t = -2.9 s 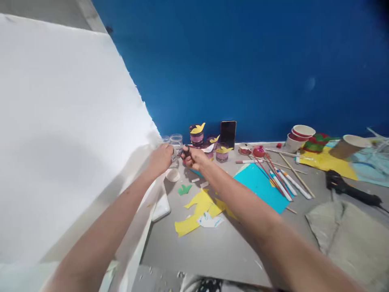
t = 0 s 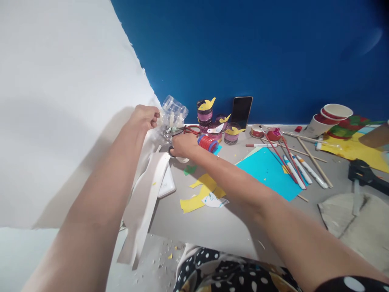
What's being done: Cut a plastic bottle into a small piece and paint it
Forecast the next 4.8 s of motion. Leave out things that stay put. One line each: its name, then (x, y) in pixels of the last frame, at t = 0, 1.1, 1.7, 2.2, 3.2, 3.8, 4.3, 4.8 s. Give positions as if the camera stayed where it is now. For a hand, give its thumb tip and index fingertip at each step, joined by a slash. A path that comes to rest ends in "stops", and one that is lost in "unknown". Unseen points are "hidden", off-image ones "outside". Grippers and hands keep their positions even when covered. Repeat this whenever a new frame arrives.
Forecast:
black-handled scissors: (171, 144) (174, 138) (169, 137) (168, 133) (231, 140) (281, 162) (275, 163) (277, 168)
clear ribbed plastic bottle piece with tape: (170, 122) (168, 113) (172, 115) (170, 116) (179, 139) (244, 153) (249, 168) (249, 166)
clear plastic bottle section: (176, 108) (168, 100) (169, 102) (164, 101) (179, 119) stops
left hand: (160, 107)/(157, 108) (157, 112)/(150, 108) (160, 106)/(159, 107) (163, 116)/(157, 117) (159, 152)/(158, 154) (230, 152)/(227, 155) (233, 158)/(231, 164) (230, 155)/(233, 154)
right hand: (171, 150)/(175, 144) (170, 143)/(181, 137) (172, 141)/(172, 137) (166, 142)/(172, 134) (222, 147)/(233, 162) (281, 169)/(270, 173) (275, 168)/(270, 174) (272, 173)/(271, 178)

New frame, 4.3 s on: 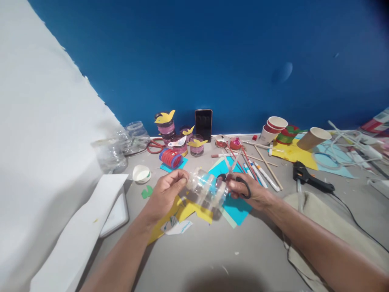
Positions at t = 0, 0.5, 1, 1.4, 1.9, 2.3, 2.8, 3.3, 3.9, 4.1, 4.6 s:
black-handled scissors: (230, 178) (231, 184) (228, 185) (227, 192) (223, 194) (226, 193) (223, 195) (222, 197) (228, 196) (224, 198) (226, 195)
clear ribbed plastic bottle piece with tape: (205, 187) (206, 185) (202, 179) (194, 177) (197, 179) (200, 184) (203, 185) (203, 186) (207, 188) stops
left hand: (189, 178)/(188, 184) (184, 175)/(190, 172) (210, 196)/(182, 160) (199, 191)/(181, 158) (196, 193)/(186, 160) (198, 196)/(190, 162) (203, 200)/(194, 166) (202, 199)/(194, 166) (202, 201)/(196, 167) stops
right hand: (227, 185)/(228, 189) (225, 192)/(229, 194) (220, 198)/(222, 196) (233, 204)/(226, 217) (237, 199)/(226, 227) (240, 194)/(230, 225) (235, 195)/(228, 228) (224, 196)/(233, 224) (229, 190)/(237, 221) (220, 205)/(234, 221) (231, 195)/(237, 225)

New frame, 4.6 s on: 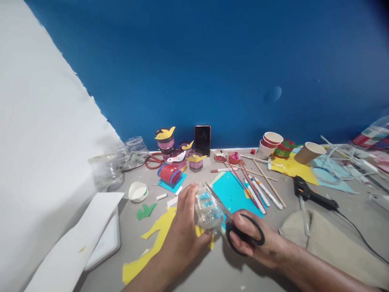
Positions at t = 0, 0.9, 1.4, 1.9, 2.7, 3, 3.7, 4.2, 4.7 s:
black-handled scissors: (229, 217) (235, 205) (233, 202) (233, 204) (226, 204) (227, 206) (227, 207) (234, 211) (243, 217)
clear ribbed plastic bottle piece with tape: (208, 208) (204, 202) (209, 203) (206, 202) (235, 244) (233, 247) (230, 244) (225, 236) (225, 224)
left hand: (203, 224)/(197, 185) (205, 217)/(191, 181) (210, 222)/(194, 183) (212, 224)/(191, 182) (237, 289)/(223, 207) (235, 286)/(225, 208) (230, 278)/(223, 209) (224, 267)/(225, 204) (216, 221)/(216, 205)
right hand: (234, 217)/(242, 253) (226, 215)/(235, 213) (228, 215)/(233, 202) (230, 218)/(239, 205) (233, 214)/(236, 209) (231, 216)/(235, 206) (239, 218)/(238, 218) (235, 224)/(232, 220) (234, 215)/(238, 222)

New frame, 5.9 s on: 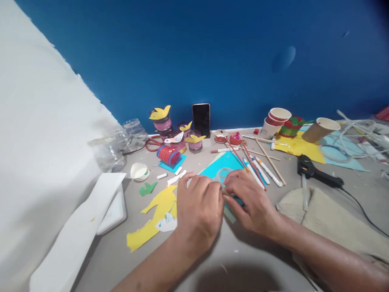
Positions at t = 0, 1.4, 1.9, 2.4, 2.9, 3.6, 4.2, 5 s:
clear ribbed plastic bottle piece with tape: (224, 185) (218, 193) (220, 194) (223, 187) (229, 180) (223, 197) (225, 199) (223, 202)
left hand: (216, 189)/(221, 198) (208, 186)/(213, 193) (215, 190)/(218, 190) (212, 190)/(215, 188) (216, 182)/(221, 182) (215, 187)/(221, 189) (212, 190)/(217, 198) (213, 182)/(221, 184)
right hand: (225, 195)/(229, 204) (223, 195)/(226, 203) (223, 197)/(217, 200) (225, 197)/(217, 199) (228, 191)/(220, 193) (225, 194)/(221, 196) (226, 196)/(225, 202) (226, 189)/(223, 194)

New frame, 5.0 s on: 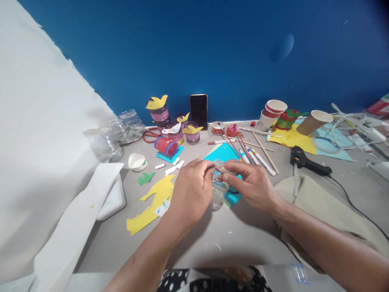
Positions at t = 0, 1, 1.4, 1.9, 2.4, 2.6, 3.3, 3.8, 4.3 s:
clear ribbed plastic bottle piece with tape: (218, 187) (218, 180) (222, 172) (209, 185) (195, 195) (202, 188) (203, 210) (182, 211) (201, 202)
strip of tape: hidden hidden hidden (203, 169) (184, 166) (192, 172) (176, 188) (186, 184) (201, 165)
left hand: (209, 169)/(216, 171) (211, 169)/(217, 165) (215, 166)/(218, 172) (193, 160)/(196, 164) (173, 160)/(177, 166) (183, 166)/(187, 173) (154, 179)/(147, 177) (179, 173)/(177, 184) (194, 144)/(191, 155)
right hand: (220, 175)/(218, 179) (222, 174)/(217, 176) (224, 173)/(219, 176) (218, 186)/(214, 192) (232, 182)/(217, 164) (214, 181)/(218, 169) (216, 224)/(228, 228) (214, 186)/(212, 169) (211, 201)/(203, 197)

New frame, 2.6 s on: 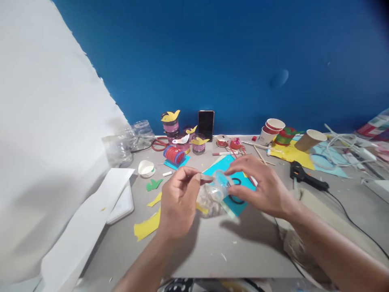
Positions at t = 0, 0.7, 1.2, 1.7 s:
clear ribbed plastic bottle piece with tape: (214, 193) (215, 212) (210, 203) (214, 204)
strip of tape: (205, 178) (191, 192) (212, 184) (221, 170)
left hand: (199, 173)/(201, 179) (172, 183)/(168, 181) (208, 175)/(204, 184) (216, 155)/(212, 163)
right hand: (224, 187)/(227, 177) (227, 224)/(237, 229) (224, 192)/(222, 176) (223, 204)/(216, 200)

